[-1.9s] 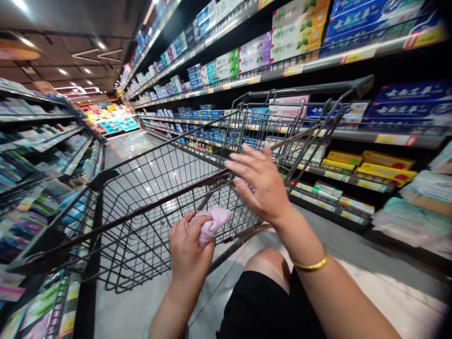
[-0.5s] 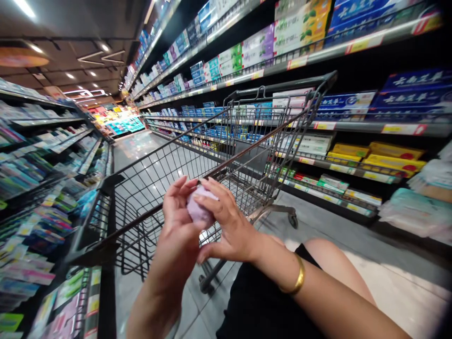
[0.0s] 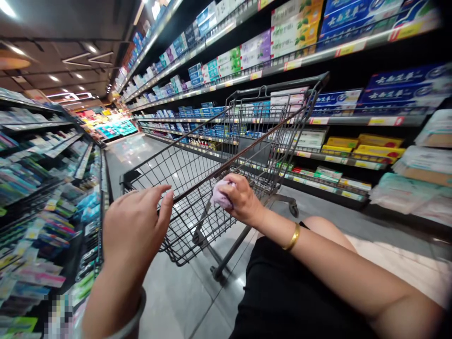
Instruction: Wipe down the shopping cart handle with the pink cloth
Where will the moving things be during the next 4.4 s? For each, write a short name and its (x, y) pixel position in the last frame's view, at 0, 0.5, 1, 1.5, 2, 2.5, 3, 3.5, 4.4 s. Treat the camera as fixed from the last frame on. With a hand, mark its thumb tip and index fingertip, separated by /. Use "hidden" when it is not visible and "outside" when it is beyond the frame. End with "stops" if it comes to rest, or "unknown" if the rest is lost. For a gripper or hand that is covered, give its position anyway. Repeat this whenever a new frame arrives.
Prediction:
pink cloth: (223, 194) (211, 205) (184, 221) (182, 243) (211, 249) (233, 239) (243, 217) (249, 209) (245, 218)
dark wire shopping cart: (222, 169) (223, 169) (220, 175) (212, 176) (213, 177) (215, 173) stops
left hand: (173, 196)/(170, 191) (169, 198)/(166, 214) (159, 206)/(156, 223) (163, 206)/(161, 220) (190, 207)/(185, 225) (204, 205)/(199, 225) (202, 205)/(197, 226) stops
right hand: (221, 199)/(216, 189) (209, 207)/(201, 201) (186, 227)/(175, 219) (187, 245)/(173, 235) (208, 264)/(204, 245) (233, 239)/(231, 226) (242, 222)/(242, 209) (244, 219)/(247, 201) (240, 229)/(244, 209)

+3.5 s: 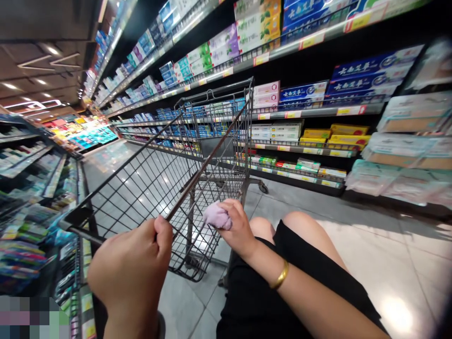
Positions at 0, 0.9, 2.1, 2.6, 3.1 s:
pink cloth: (218, 217) (215, 226) (208, 206) (201, 205) (217, 193)
right hand: (215, 227)/(214, 209) (212, 238)/(212, 218) (210, 215)/(204, 200) (203, 210)/(201, 196) (217, 203)/(215, 187)

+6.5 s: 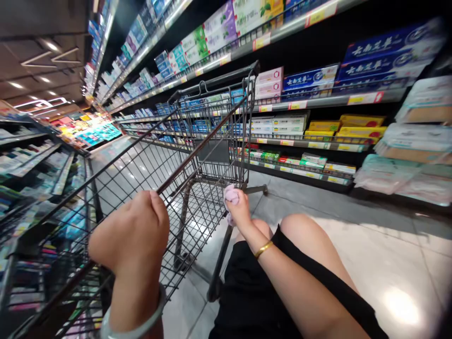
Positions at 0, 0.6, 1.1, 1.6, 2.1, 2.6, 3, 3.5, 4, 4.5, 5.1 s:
pink cloth: (232, 197) (214, 195) (200, 214) (194, 224) (191, 231) (179, 249) (186, 252) (205, 231) (201, 234) (203, 238) (206, 220)
dark wire shopping cart: (169, 184) (175, 176) (178, 173) (177, 173) (183, 177) (179, 183) (175, 187) (176, 184) (180, 180) (175, 183) (167, 186)
left hand: (152, 197)/(149, 211) (175, 177)/(171, 189) (175, 175)/(172, 187) (171, 181)/(170, 184) (112, 226)/(119, 213) (105, 257)/(97, 280) (114, 253)/(104, 283) (136, 237)/(127, 263) (146, 229)/(137, 256) unknown
right hand: (226, 199)/(230, 190) (208, 204)/(213, 190) (196, 225)/(197, 206) (192, 236)/(190, 217) (194, 244)/(188, 226) (186, 261)/(176, 244) (189, 259)/(179, 241) (204, 242)/(198, 226) (200, 248)/(197, 230) (200, 247)/(198, 229) (204, 230)/(202, 216)

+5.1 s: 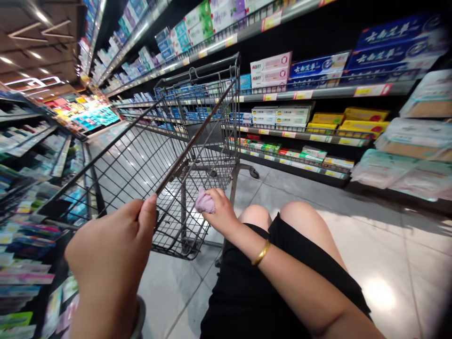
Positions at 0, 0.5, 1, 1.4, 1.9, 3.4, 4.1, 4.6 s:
pink cloth: (205, 202) (211, 199) (216, 192) (219, 191) (240, 177) (242, 167) (259, 158) (251, 160)
dark wire shopping cart: (169, 165) (158, 163) (151, 161) (150, 164) (156, 166) (170, 151) (172, 146) (175, 146)
left hand: (151, 202)/(141, 228) (171, 172)/(165, 188) (186, 174)/(176, 175) (168, 181)/(158, 191) (208, 157)/(193, 166) (204, 154)/(197, 168) (228, 143)/(215, 156) (236, 139)/(223, 150)
right hand: (203, 212)/(202, 198) (208, 208)/(208, 195) (212, 201)/(213, 190) (213, 198)/(214, 187) (237, 179)/(240, 170) (237, 176)/(240, 161) (255, 165)/(260, 151) (248, 168)/(252, 155)

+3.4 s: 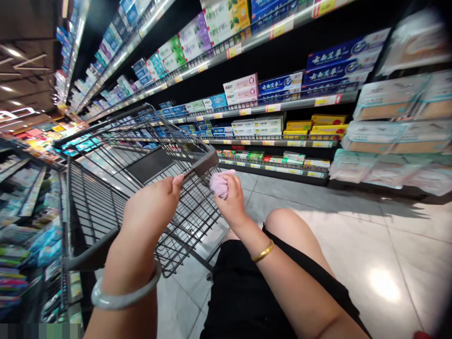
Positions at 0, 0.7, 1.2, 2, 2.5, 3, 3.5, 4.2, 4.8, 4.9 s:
pink cloth: (220, 185) (236, 174) (229, 177) (234, 176) (235, 175) (238, 174) (226, 176) (213, 180) (232, 171) (213, 180)
dark wire shopping cart: (145, 179) (147, 174) (150, 174) (161, 170) (160, 171) stops
left hand: (178, 179)/(175, 192) (201, 166)/(192, 178) (208, 161)/(199, 171) (187, 184)/(182, 201) (192, 182)/(184, 199) stops
right hand: (217, 194)/(218, 180) (233, 181)/(236, 168) (227, 184)/(229, 172) (230, 184)/(232, 172) (231, 182)/(233, 170) (231, 181)/(236, 168) (221, 186)/(223, 171) (212, 188)/(211, 173) (228, 179)/(230, 164) (215, 186)/(214, 170)

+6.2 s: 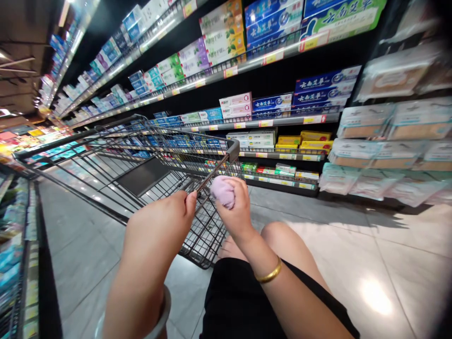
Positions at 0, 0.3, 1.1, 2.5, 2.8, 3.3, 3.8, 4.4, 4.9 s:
pink cloth: (223, 191) (237, 187) (213, 201) (223, 200) (218, 202) (217, 202) (232, 192) (232, 194) (230, 197)
right hand: (221, 199)/(223, 184) (231, 193)/(233, 180) (210, 208)/(212, 193) (219, 207)/(222, 193) (217, 208)/(218, 193) (217, 207)/(219, 192) (229, 199)/(231, 184) (225, 203)/(229, 190) (225, 204)/(229, 191)

